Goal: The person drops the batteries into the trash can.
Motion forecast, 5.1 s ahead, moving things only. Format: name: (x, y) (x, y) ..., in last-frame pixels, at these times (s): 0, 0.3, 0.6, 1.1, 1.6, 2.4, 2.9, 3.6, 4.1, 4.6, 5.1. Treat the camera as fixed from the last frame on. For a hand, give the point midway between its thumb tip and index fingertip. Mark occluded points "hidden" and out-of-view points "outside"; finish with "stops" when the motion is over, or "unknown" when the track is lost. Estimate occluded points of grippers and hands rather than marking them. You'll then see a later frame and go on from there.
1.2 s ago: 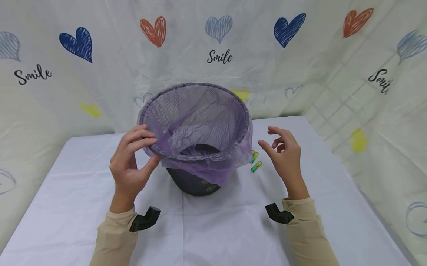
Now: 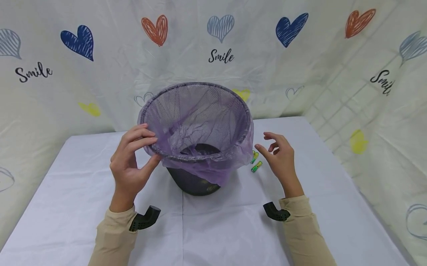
green and yellow battery: (255, 157) (255, 157) (255, 157) (255, 157) (255, 157) (255, 157) (255, 156) (257, 150) (258, 145) (264, 140) (268, 135)
right hand: (267, 140) (266, 141) (265, 143) (263, 149) (262, 153) (261, 156) (260, 156) (262, 150) (263, 146) (268, 141) (273, 137)

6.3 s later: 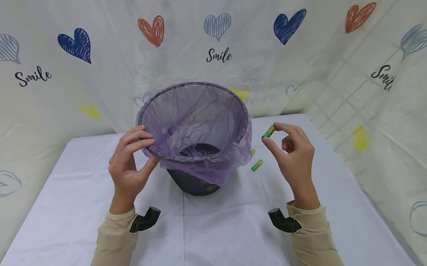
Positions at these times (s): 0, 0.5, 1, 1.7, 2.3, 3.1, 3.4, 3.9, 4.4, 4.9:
green and yellow battery: (269, 132) (271, 131) (273, 130) (273, 131) (263, 129) (253, 125) (245, 126) (239, 127) (213, 153) (213, 153)
right hand: (275, 133) (277, 132) (281, 131) (280, 132) (271, 130) (259, 127) (251, 128) (246, 129) (260, 133) (269, 135)

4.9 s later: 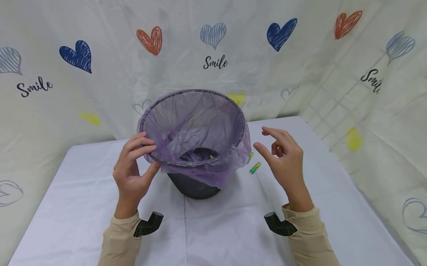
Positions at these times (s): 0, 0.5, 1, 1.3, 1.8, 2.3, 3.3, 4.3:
right hand: (265, 138) (262, 141) (261, 142) (261, 143) (259, 146) (259, 148) (255, 154) (254, 157)

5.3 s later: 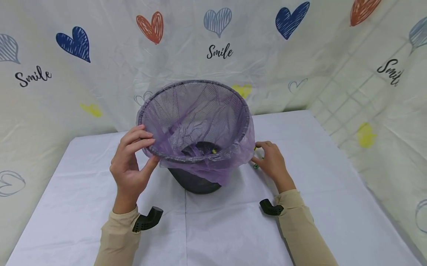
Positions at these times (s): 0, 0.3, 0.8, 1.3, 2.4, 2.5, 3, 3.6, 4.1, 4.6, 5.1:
green and yellow battery: (254, 151) (254, 149) (256, 145) (258, 139) (262, 133) (263, 133) (263, 133) (268, 129) (269, 128) stops
right hand: (258, 151) (258, 150) (261, 146) (264, 139) (269, 134) (269, 134) (270, 133) (274, 129) (274, 129) stops

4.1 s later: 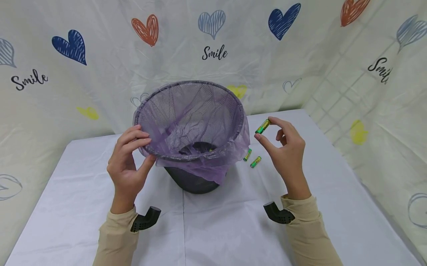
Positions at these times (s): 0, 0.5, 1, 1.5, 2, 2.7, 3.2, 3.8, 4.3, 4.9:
green and yellow battery: (263, 126) (264, 126) (265, 127) (264, 128) (260, 127) (253, 121) (243, 118) (222, 142) hidden hidden
right hand: (268, 127) (270, 127) (271, 127) (270, 128) (265, 128) (259, 122) (249, 120) (240, 121) (247, 121) (256, 122)

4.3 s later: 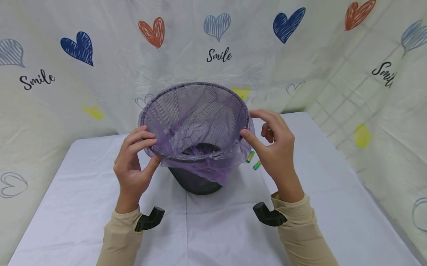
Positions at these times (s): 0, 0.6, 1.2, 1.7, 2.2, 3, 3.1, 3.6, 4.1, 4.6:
right hand: (252, 123) (261, 123) (267, 129) (266, 131) (265, 133) (264, 140) (264, 141) (261, 146) (260, 149) (257, 154)

